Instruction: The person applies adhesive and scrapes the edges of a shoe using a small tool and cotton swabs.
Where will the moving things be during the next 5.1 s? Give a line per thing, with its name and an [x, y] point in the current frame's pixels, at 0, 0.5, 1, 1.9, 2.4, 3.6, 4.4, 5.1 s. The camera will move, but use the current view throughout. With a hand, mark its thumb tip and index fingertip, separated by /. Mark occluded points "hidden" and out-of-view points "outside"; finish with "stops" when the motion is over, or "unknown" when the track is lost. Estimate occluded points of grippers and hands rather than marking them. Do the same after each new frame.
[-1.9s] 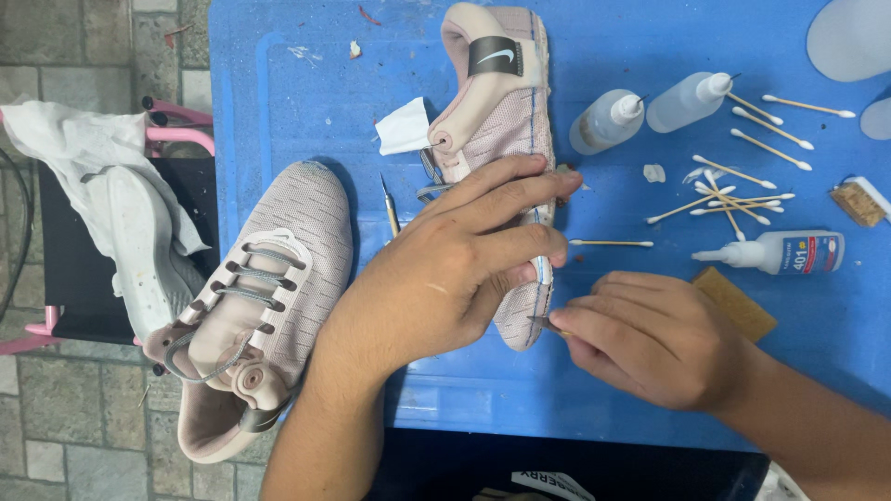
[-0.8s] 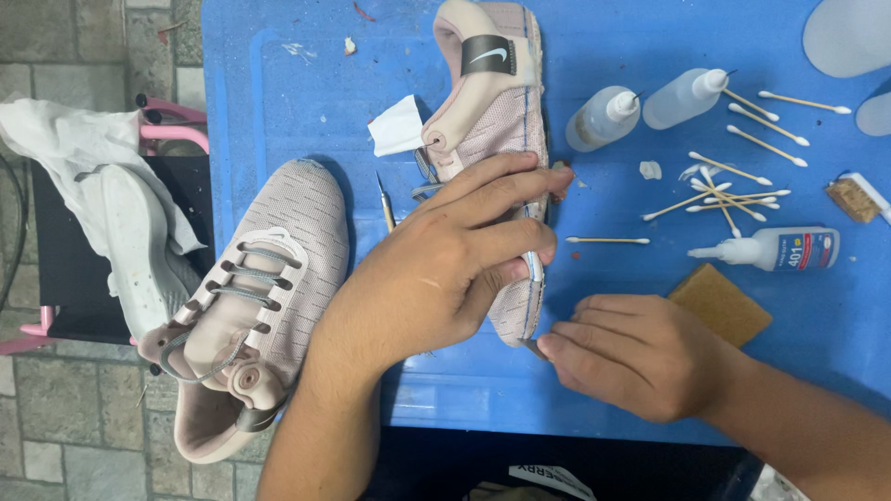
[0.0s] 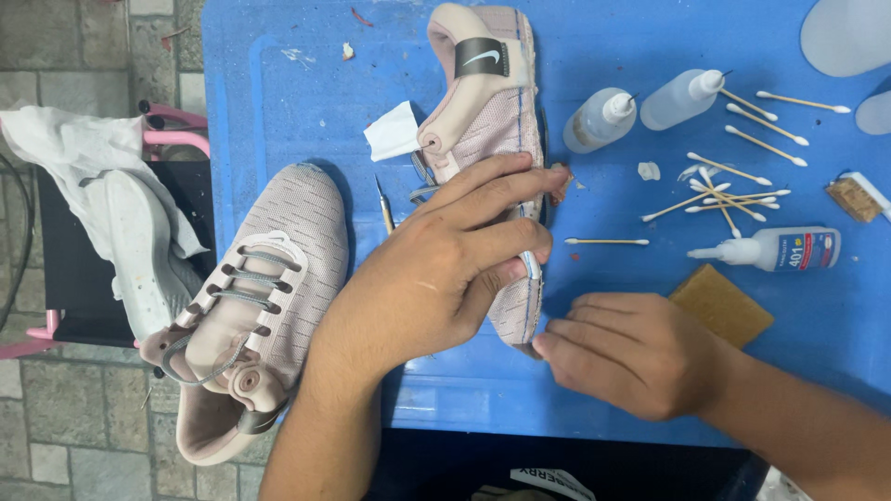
yellow-handled craft knife: [544, 354] [559, 312] [559, 310] [547, 324] [538, 363] [546, 336] [539, 355] [560, 301]
right hand: [553, 359]/[551, 334] [561, 312]/[562, 295] [560, 313]/[562, 296] [554, 327]/[553, 310] [550, 375]/[542, 354] [549, 337]/[552, 319] [548, 369]/[547, 346] [562, 304]/[565, 284]

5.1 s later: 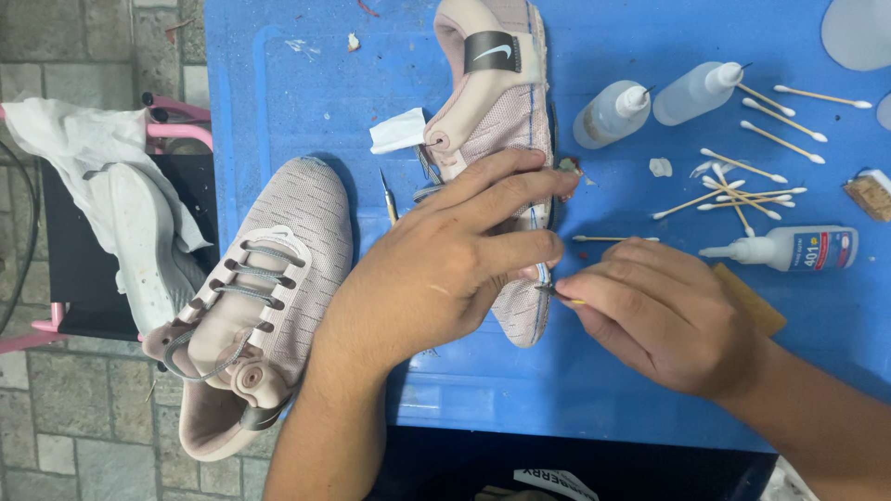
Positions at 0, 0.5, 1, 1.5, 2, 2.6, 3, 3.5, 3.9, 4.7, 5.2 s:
yellow-handled craft knife: [568, 298] [561, 310] [559, 303] [568, 296] [546, 325] [575, 291] [549, 328] [556, 313] [559, 315] [554, 321] [575, 319]
left hand: [540, 275]/[549, 256] [531, 270]/[547, 259] [535, 279]/[544, 261] [533, 279]/[547, 262] [523, 277]/[539, 264] [513, 300]/[553, 270] [518, 283]/[541, 266] [526, 275]/[544, 268] [516, 266]/[536, 269] [521, 282]/[536, 266] [496, 289]/[554, 277]
right hand: [571, 300]/[574, 281] [561, 310]/[563, 292] [560, 305]/[562, 289] [564, 301]/[569, 282] [555, 324]/[551, 307] [561, 306]/[569, 283] [557, 334]/[553, 314] [560, 317]/[562, 300] [559, 318]/[566, 300] [556, 324]/[560, 308] [560, 336]/[562, 315]

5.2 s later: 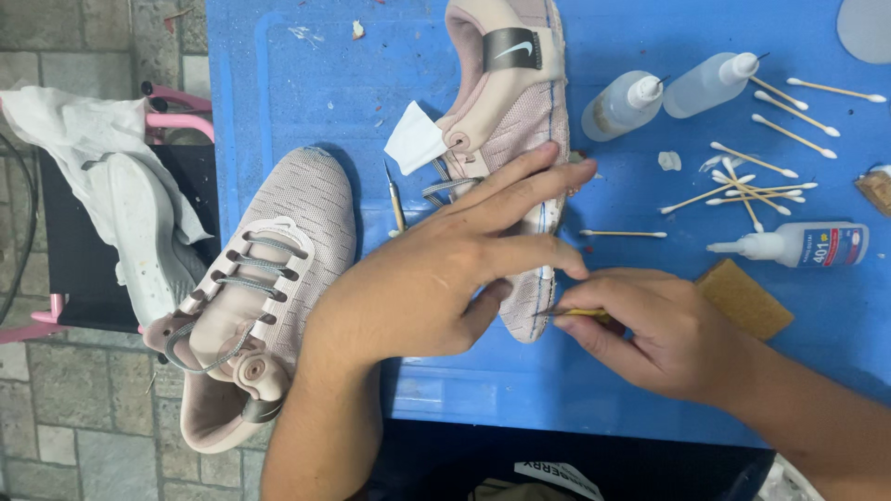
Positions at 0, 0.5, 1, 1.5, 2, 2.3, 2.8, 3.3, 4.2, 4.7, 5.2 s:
yellow-handled craft knife: [579, 313] [551, 327] [550, 325] [548, 351] [562, 316] [561, 287] [556, 293] [561, 276] [554, 295] [556, 335] [555, 338]
left hand: [499, 282]/[560, 269] [516, 327]/[539, 282] [519, 317]/[525, 281] [513, 310]/[524, 280] [515, 319]/[535, 282] [514, 342]/[565, 256] [512, 338]/[569, 252] [515, 336]/[567, 250] [509, 329]/[542, 256] [515, 333]/[544, 260] [520, 310]/[532, 286]
right hand: [564, 330]/[566, 309] [555, 335]/[559, 312] [556, 333]/[556, 308] [552, 352]/[551, 336] [558, 324]/[562, 297] [564, 296]/[570, 273] [570, 298]/[566, 282] [570, 286]/[575, 269] [566, 301]/[563, 286] [568, 340]/[559, 322] [554, 339]/[562, 328]

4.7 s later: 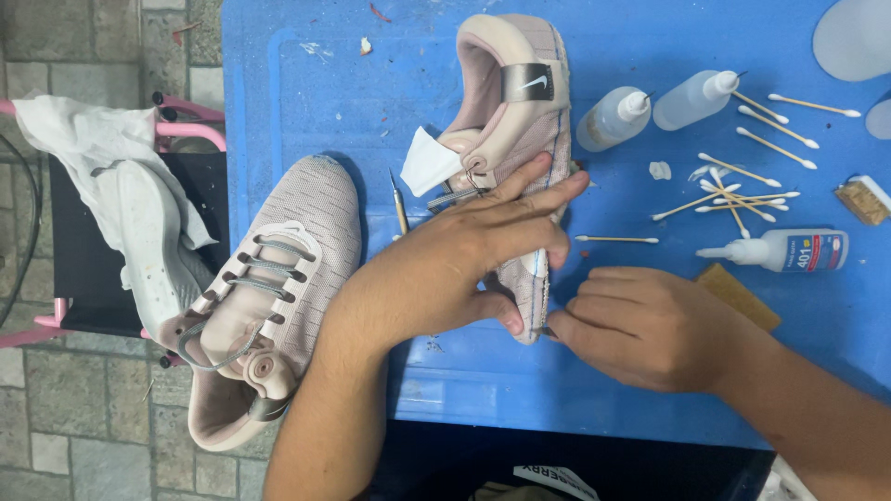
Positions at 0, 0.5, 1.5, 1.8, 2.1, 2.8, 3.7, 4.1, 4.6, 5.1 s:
left hand: [516, 332]/[545, 262] [521, 310]/[533, 286] [525, 305]/[526, 290] [523, 307]/[527, 289] [521, 306]/[523, 291] [521, 307]/[528, 290] [521, 308]/[531, 288] [526, 305]/[534, 286] [526, 310]/[563, 280] [526, 308]/[554, 281]
right hand: [567, 339]/[558, 321] [553, 338]/[561, 327] [547, 341]/[562, 336] [554, 350]/[554, 340] [554, 342]/[555, 326] [551, 342]/[552, 326] [549, 341]/[570, 337] [564, 343]/[559, 319] [559, 340]/[581, 337] [567, 344]/[562, 314]

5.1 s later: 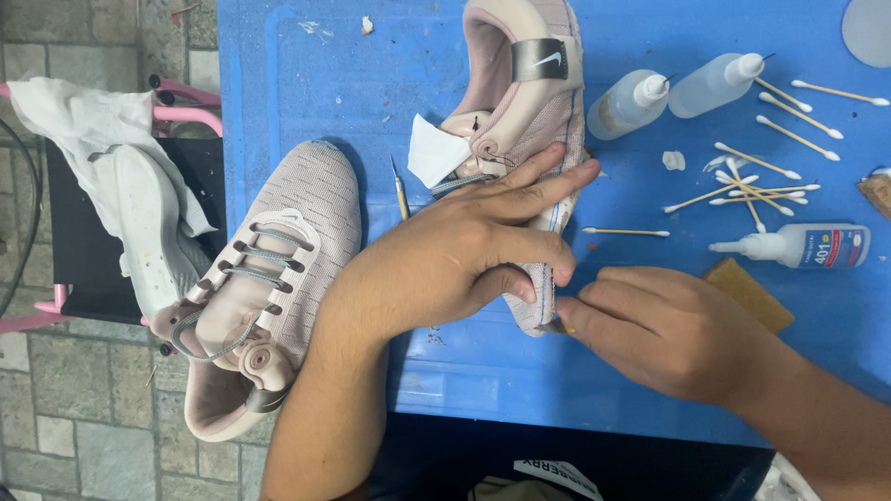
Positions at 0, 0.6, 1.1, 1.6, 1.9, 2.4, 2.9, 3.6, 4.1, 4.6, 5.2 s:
pale pink sneaker upper with blue pen line: [532, 156] [530, 158] [527, 161] [531, 163] [528, 159] [520, 196] [517, 220] [544, 242] stops
yellow-handled craft knife: [565, 328] [575, 291] [567, 311] [553, 339] [566, 309] [634, 264] [626, 294] [619, 251] [590, 260] [586, 263] [609, 264]
small needle-tip bottle with stained label: [626, 104] [626, 104] [626, 104] [626, 104] [626, 104] [626, 104] [626, 104] [640, 90] [648, 84] [631, 77] [650, 34]
left hand: [530, 300]/[559, 272] [529, 305]/[579, 242] [530, 290]/[572, 254] [524, 274]/[562, 255] [527, 273]/[568, 253] [495, 157]/[475, 132] [529, 209]/[528, 177] [565, 194]/[532, 207] [563, 203]/[525, 190] [558, 197]/[518, 186] [553, 251]/[540, 184]
right hand: [572, 337]/[567, 307] [581, 296]/[581, 273] [572, 313]/[575, 292] [568, 345]/[564, 326] [575, 313]/[577, 295] [612, 267]/[618, 267] [607, 299]/[611, 288] [596, 257]/[599, 235] [586, 268]/[596, 255] [583, 272]/[596, 259] [589, 266]/[596, 252]

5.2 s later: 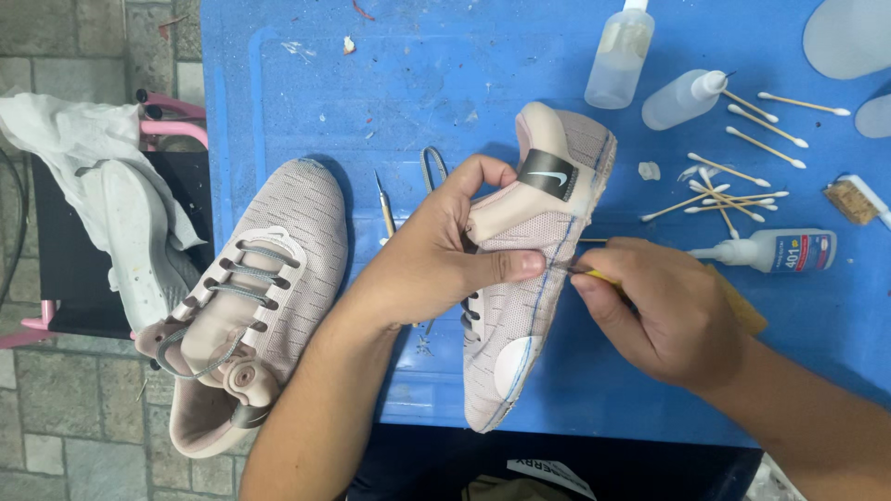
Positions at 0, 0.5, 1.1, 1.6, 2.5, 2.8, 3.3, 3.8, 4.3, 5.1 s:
pale pink sneaker upper with blue pen line: [530, 259] [532, 260] [529, 254] [501, 231] [501, 248] [502, 249] [518, 256] [514, 255] [514, 269] [518, 249]
yellow-handled craft knife: [596, 276] [583, 286] [591, 285] [825, 18] outside outside outside [874, 141] [749, 320] [560, 297]
small needle-tip bottle with stained label: [618, 58] [618, 58] [618, 58] [618, 58] [816, 140] [795, 126] [790, 120] [765, 128] stops
left hand: [542, 264]/[529, 199] [551, 258]/[531, 199] [547, 249]/[522, 198] [517, 227]/[523, 181] [527, 276]/[533, 182] [524, 273]/[539, 169] [541, 285]/[549, 197] [534, 277]/[539, 197] [522, 300]/[542, 199] [533, 273]/[529, 198]
right hand: [578, 277]/[584, 264] [576, 291]/[585, 281] [579, 289]/[588, 284] [688, 61]/[777, 65] [776, 157]/outside [764, 157]/[859, 127] [757, 138]/[878, 132] [731, 147]/[844, 147] [737, 327]/[725, 297] [557, 298]/[560, 287]

